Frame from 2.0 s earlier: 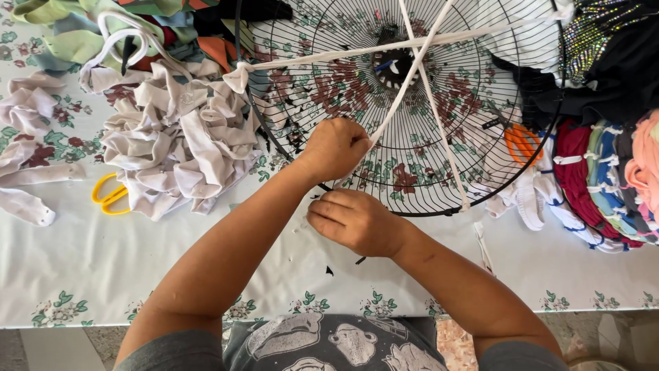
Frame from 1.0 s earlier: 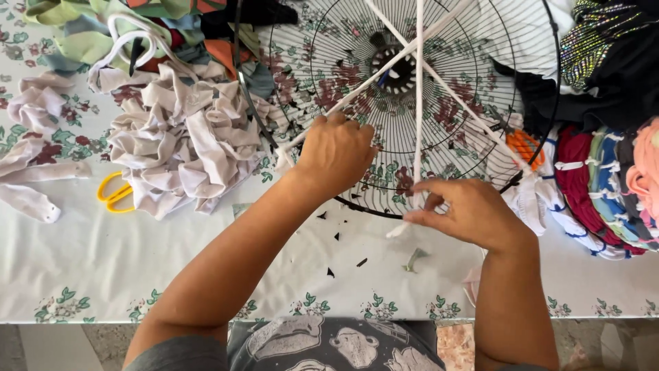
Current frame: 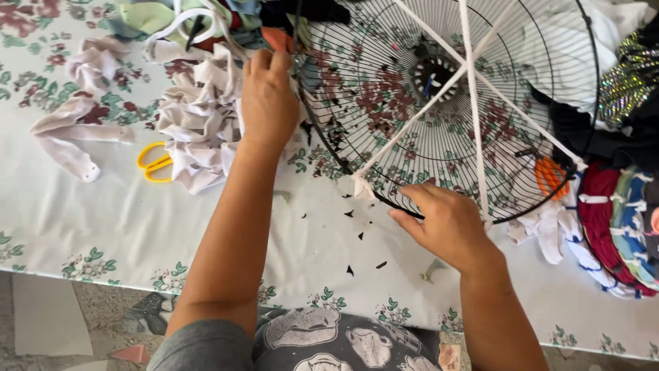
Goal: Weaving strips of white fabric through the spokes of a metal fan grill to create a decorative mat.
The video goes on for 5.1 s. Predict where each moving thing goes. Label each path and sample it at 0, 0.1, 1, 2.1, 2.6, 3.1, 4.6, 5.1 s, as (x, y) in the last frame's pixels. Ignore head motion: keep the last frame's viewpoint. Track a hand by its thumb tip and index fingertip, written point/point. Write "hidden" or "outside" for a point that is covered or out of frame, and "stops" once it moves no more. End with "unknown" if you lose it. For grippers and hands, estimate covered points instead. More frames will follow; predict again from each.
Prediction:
black wire fan grill: (441, 80) (456, 70) stops
white fabric strip: hidden (257, 55) (466, 109) (474, 123) (468, 118) (449, 98) (493, 107) (451, 114)
left hand: (278, 82)/(288, 64) (272, 90)/(278, 71) (438, 100)/(437, 93) (432, 170)/(425, 166) (436, 153)/(420, 155) (452, 126)/(428, 139) (457, 154)/(439, 159) (451, 116)/(430, 128)
right hand: (393, 217)/(407, 199) (374, 210)/(382, 177) (501, 117)/(489, 132) (561, 40)/(545, 55) (542, 23)/(522, 55) (466, 55)/(468, 48) (559, 26)/(557, 36) (457, 66)/(454, 70)

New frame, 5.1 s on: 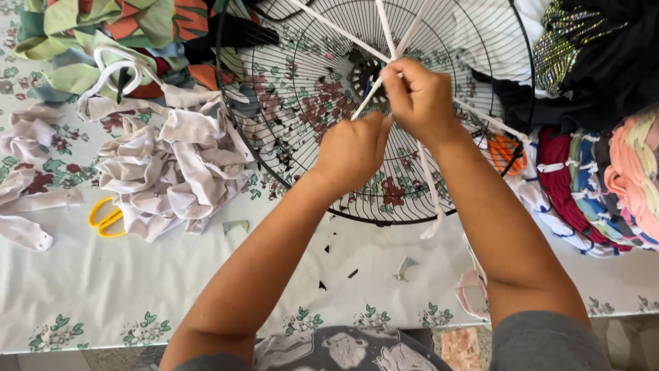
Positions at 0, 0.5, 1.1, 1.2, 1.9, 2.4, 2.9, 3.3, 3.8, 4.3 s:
white fabric strip: (391, 117) (402, 104) (407, 86) (408, 88) (388, 108) (388, 105) (386, 106) (389, 104) (380, 102) (369, 104)
left hand: (390, 121)/(376, 134) (391, 140)/(379, 156) (338, 121)/(330, 121) (324, 117)/(317, 124) (239, 109)/(233, 87) (251, 115)/(250, 103) (227, 101)/(238, 94) (225, 88)/(223, 88) (239, 77)/(240, 100) (238, 81)/(222, 80)
right hand: (386, 71)/(385, 75) (424, 33)/(420, 28) (336, 114)/(325, 105) (326, 113)/(317, 117) (282, 98)/(284, 95) (261, 106)/(255, 103) (259, 101)/(256, 94) (286, 95)/(275, 102) (265, 86)/(252, 81) (242, 109)/(249, 105)

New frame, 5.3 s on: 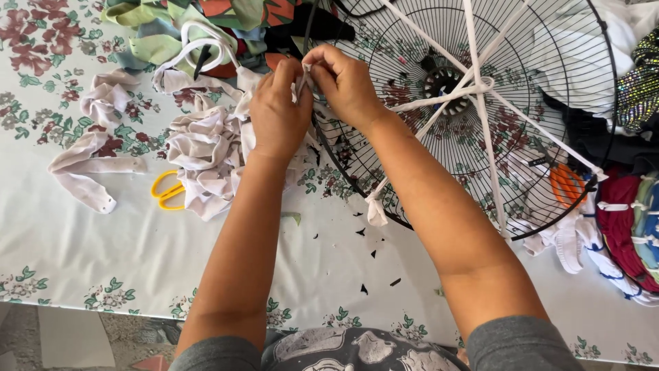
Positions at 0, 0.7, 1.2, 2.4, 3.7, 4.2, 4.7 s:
black wire fan grill: (455, 91) (455, 91) (455, 91) (455, 91) (455, 91) (461, 84) (440, 102)
white fabric strip: (427, 101) (427, 101) (419, 97) (358, 69) (357, 80) (378, 58) (419, 64)
left hand: (304, 83)/(299, 72) (308, 78)/(316, 83) (285, 80)/(283, 84) (302, 73)/(299, 67) (282, 63)/(284, 71) (309, 68)/(277, 39) (274, 58)/(293, 34)
right hand: (313, 65)/(306, 62) (318, 78)/(315, 70) (327, 78)/(333, 79) (382, 64)/(383, 76) (422, 35)/(420, 48) (433, 24)/(424, 37) (496, 69)/(503, 93)

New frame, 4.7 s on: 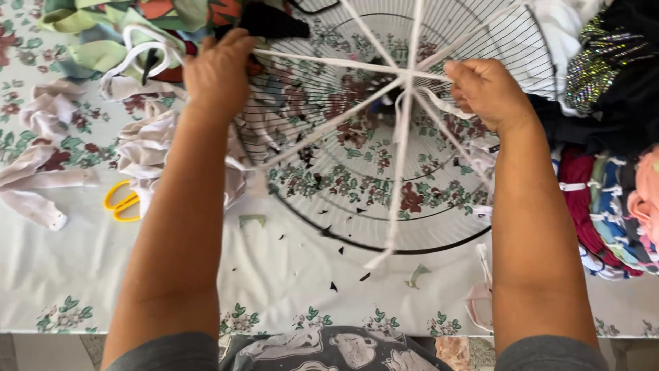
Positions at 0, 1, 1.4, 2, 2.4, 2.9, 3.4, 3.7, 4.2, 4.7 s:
black wire fan grill: (396, 103) (356, 103) (366, 106) stops
white fabric strip: (376, 68) (354, 86) (356, 82) (344, 84) (345, 85) (345, 86) (347, 91) stops
left hand: (232, 70)/(250, 46) (469, 139)/(469, 132) (498, 145)/(489, 145) (498, 151)/(482, 147) (491, 152)/(483, 148) (492, 150)/(484, 139) (497, 143)/(497, 146) (498, 140)/(498, 140) (514, 155)/(516, 138) (512, 144)/(517, 126)
right hand: (448, 68)/(458, 90) (523, 127)/(507, 136) (535, 143)/(523, 151) (505, 152)/(507, 146) (506, 155)/(504, 149) (517, 152)/(522, 148) (492, 159)/(504, 155) (499, 162)/(503, 154) (527, 147)/(524, 144) (529, 143)/(528, 142)

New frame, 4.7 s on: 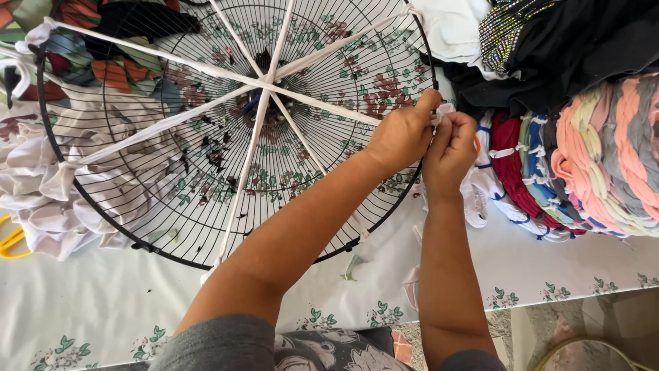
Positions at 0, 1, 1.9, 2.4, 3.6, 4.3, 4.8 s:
black wire fan grill: (245, 103) (245, 103) (245, 103) (245, 103) (245, 103) (246, 108) (262, 127)
white fabric strip: (253, 82) (251, 79) (255, 77) (260, 83) (256, 83) (264, 79) (300, 82)
left hand: (432, 123)/(434, 103) (424, 136)/(425, 132) (433, 123)/(431, 119) (434, 126)/(438, 127) (426, 120)/(428, 118) (389, 140)/(407, 110) (253, 162)/(257, 149)
right hand: (447, 119)/(447, 118) (444, 114)/(441, 115) (437, 125)/(456, 103) (447, 124)/(456, 120) (445, 124)/(456, 119) (453, 133)/(451, 129) (284, 161)/(256, 120)

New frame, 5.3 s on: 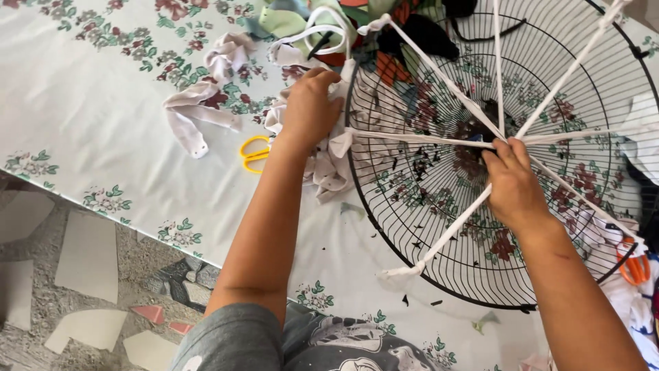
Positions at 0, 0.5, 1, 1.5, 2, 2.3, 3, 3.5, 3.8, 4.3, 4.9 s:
black wire fan grill: (494, 149) (496, 148) (489, 137) (507, 147) stops
white fabric strip: hidden hidden hidden (391, 97) (529, 119) (520, 137) (528, 150) (515, 177) (521, 162) (496, 146) (363, 36)
left hand: (339, 99)/(338, 79) (355, 64)/(351, 65) (339, 81)/(340, 75) (495, 95)/(496, 81) (499, 127)/(488, 113) (442, 123)/(438, 114) (513, 119)/(482, 164) (476, 189)/(446, 224) (471, 208)/(450, 246) (481, 158)/(487, 139) (352, 38)/(362, 16)
right hand: (495, 176)/(487, 153) (491, 173)/(478, 150) (449, 170)/(446, 151) (513, 107)/(477, 101) (631, 119)/(604, 123) (658, 144)/(630, 139) (584, 110)/(586, 142) (609, 112)/(601, 131) (592, 82)/(589, 106) (479, 149)/(457, 125) (404, 98)/(402, 85)

